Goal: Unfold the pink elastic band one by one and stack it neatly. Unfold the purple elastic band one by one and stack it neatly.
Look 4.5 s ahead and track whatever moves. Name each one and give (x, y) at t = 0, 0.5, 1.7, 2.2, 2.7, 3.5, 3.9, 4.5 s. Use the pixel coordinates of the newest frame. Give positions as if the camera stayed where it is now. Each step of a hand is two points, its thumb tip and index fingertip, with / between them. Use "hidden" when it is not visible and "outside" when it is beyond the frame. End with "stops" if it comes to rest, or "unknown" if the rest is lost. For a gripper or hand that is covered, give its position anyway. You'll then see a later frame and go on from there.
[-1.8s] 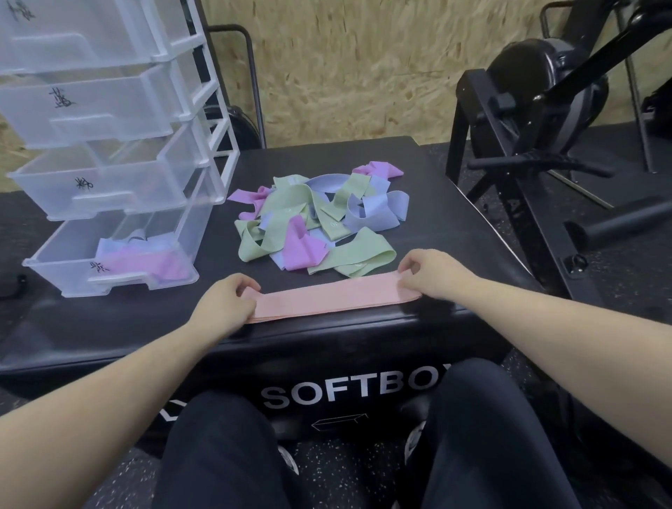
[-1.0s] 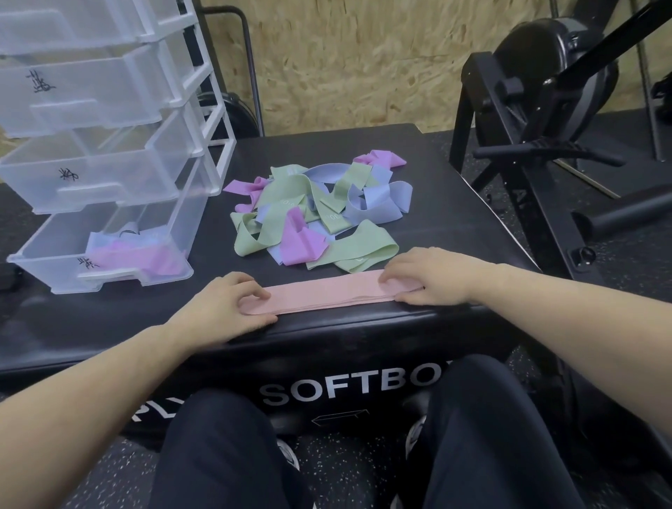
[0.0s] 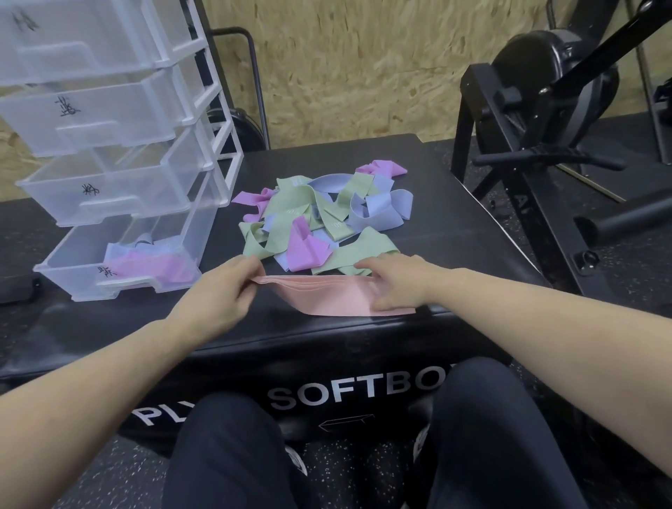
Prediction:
stack of pink elastic bands: (334, 295) (342, 281) (489, 197) (474, 190) (449, 206) (458, 196) stops
left hand: (249, 285)/(258, 285) (286, 238)/(314, 211) (477, 137)/(474, 111) (441, 147)/(434, 137) (428, 170)/(430, 162) (451, 199)/(444, 195) (457, 210)/(448, 203) (423, 246)/(431, 242)
right hand: (372, 304)/(357, 263) (310, 250)/(308, 243) (505, 159)/(482, 160) (482, 195)/(472, 200) (466, 210)/(460, 209) (477, 222)/(471, 214) (474, 223)/(467, 215) (466, 241)/(458, 230)

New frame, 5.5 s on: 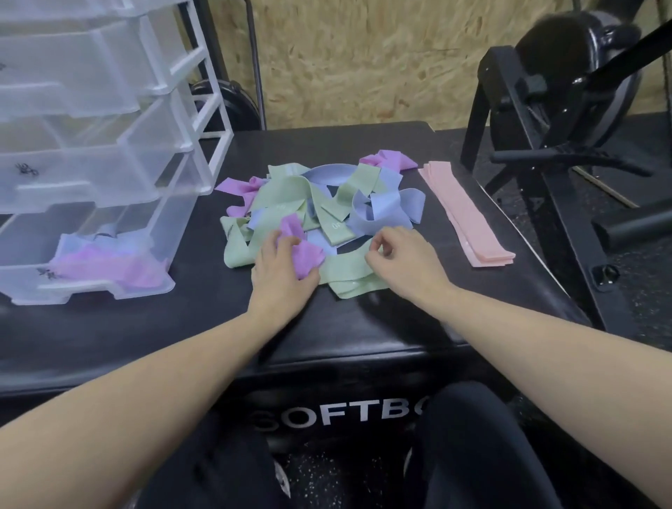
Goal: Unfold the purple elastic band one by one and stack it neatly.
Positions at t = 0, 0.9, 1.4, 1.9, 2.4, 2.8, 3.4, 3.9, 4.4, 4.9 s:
purple elastic band: (301, 249) (311, 284) (321, 305) (296, 306) (316, 296) (335, 310) (334, 321) (320, 323) stops
left hand: (320, 266)/(301, 244) (274, 275)/(284, 271) (293, 325)/(311, 300) (287, 356)/(301, 292) (234, 333)/(265, 295) (255, 336)/(276, 305) (280, 352)/(279, 315) (262, 313)/(264, 303) (276, 270)/(278, 260) (256, 219)/(252, 208)
right hand: (373, 253)/(375, 258) (318, 278)/(320, 274) (333, 272)/(330, 284) (311, 288)/(297, 290) (355, 293)/(364, 276) (390, 304)/(387, 291) (419, 304)/(409, 285) (350, 300)/(338, 293) (334, 289)/(331, 281) (317, 255)/(314, 248)

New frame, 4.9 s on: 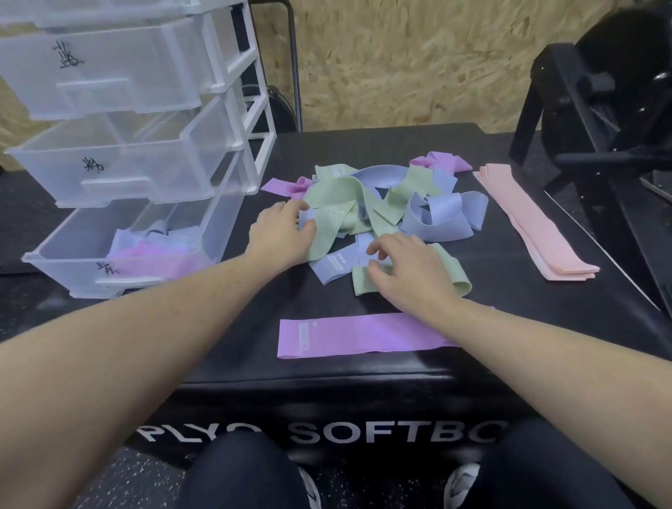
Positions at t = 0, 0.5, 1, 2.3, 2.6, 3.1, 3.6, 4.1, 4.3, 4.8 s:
purple elastic band: (289, 188) (292, 185) (329, 182) (434, 311) (441, 314) (418, 278) (423, 307) (401, 300) (400, 305) (394, 319)
left hand: (308, 220)/(303, 208) (304, 210)/(303, 223) (320, 196)/(326, 164) (448, 218)/(453, 207) (447, 163)/(442, 194) (296, 182)/(306, 198) (286, 238)/(298, 246) (277, 276)/(281, 277) (285, 287)/(285, 286) (287, 307)/(293, 293)
right hand: (374, 259)/(369, 252) (377, 247)/(370, 242) (388, 249)/(377, 239) (431, 209)/(430, 246) (413, 265)/(409, 256) (435, 304)/(444, 315) (475, 322)/(505, 355) (497, 317)/(482, 307) (494, 308)/(493, 282) (488, 313)/(490, 287)

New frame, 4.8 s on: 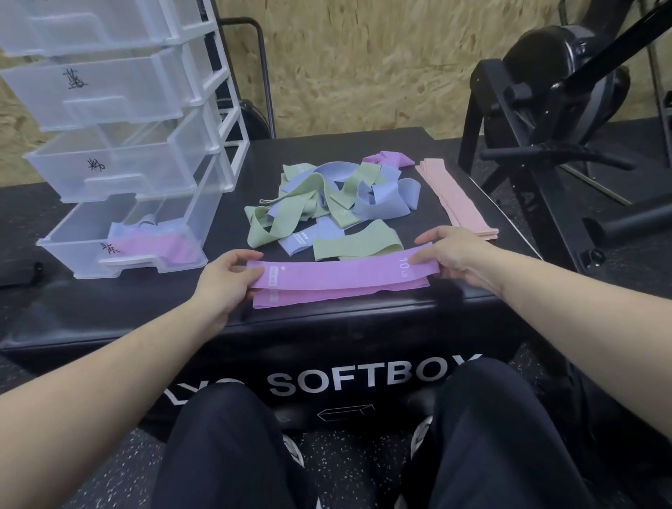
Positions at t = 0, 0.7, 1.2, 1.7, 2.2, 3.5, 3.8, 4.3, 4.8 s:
purple elastic band: (388, 160) (388, 160) (388, 160) (388, 160) (388, 160) (382, 146) (379, 156) (358, 230) (342, 270)
left hand: (258, 269)/(263, 258) (262, 282)/(270, 280) (276, 254)/(281, 255) (314, 204)/(320, 201) (338, 174)/(342, 170) (383, 148)/(380, 132) (380, 130)/(374, 137) (360, 160)/(345, 167) (313, 201)/(321, 207)
right hand: (410, 263)/(413, 245) (418, 267)/(415, 257) (396, 251)/(389, 245) (377, 199)/(369, 196) (367, 165)/(366, 165) (390, 123)/(388, 116) (397, 107)/(392, 113) (369, 137)/(359, 142) (361, 195)/(350, 201)

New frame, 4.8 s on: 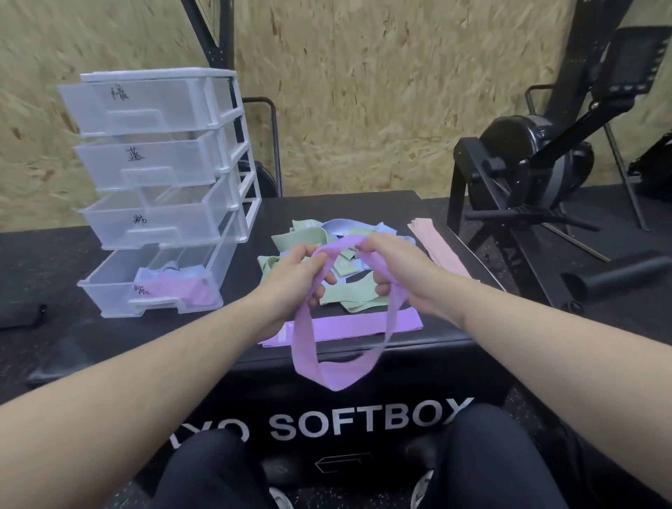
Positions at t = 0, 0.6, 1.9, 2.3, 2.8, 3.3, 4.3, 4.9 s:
purple elastic band: (344, 313) (344, 313) (360, 330) (353, 340) (363, 328) (359, 335) (358, 304) (344, 297)
left hand: (324, 254)/(330, 259) (321, 280)/(317, 279) (359, 285)/(354, 264) (346, 265)/(334, 249) (361, 270)/(362, 270) (352, 272)/(361, 278) (323, 244)/(337, 248) (270, 248)/(283, 253)
right hand: (362, 250)/(353, 255) (367, 266)/(365, 267) (370, 280)/(361, 265) (364, 315)/(341, 283) (368, 263)/(361, 267) (355, 270)/(367, 275) (351, 286)/(358, 299) (375, 318)/(370, 321)

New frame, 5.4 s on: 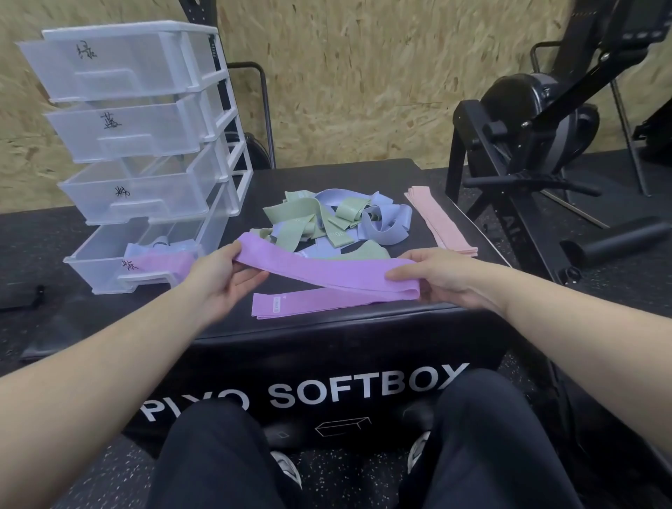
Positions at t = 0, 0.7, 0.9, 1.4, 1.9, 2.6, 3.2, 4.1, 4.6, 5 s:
purple elastic band: (328, 272) (333, 277) (335, 287) (338, 289) (338, 299) (337, 299) (330, 303) stops
purple elastic band: (164, 263) (164, 263) (164, 263) (164, 263) (164, 263) (164, 263) (164, 263) (164, 263) (169, 252) (155, 232)
left hand: (245, 246)/(256, 248) (259, 278)/(252, 265) (269, 283)/(255, 269) (268, 288)/(268, 277) (269, 295)/(265, 284) (262, 302)/(260, 289) (246, 288)/(246, 283) (181, 223)/(184, 259) (177, 230)/(170, 258) (152, 214)/(171, 218)
right hand: (388, 279)/(388, 275) (404, 272)/(405, 258) (402, 274)/(410, 261) (417, 275)/(410, 264) (409, 279)/(402, 272) (405, 281)/(406, 267) (376, 266)/(373, 263) (259, 246)/(252, 248) (262, 245)/(255, 247) (258, 233)/(252, 235)

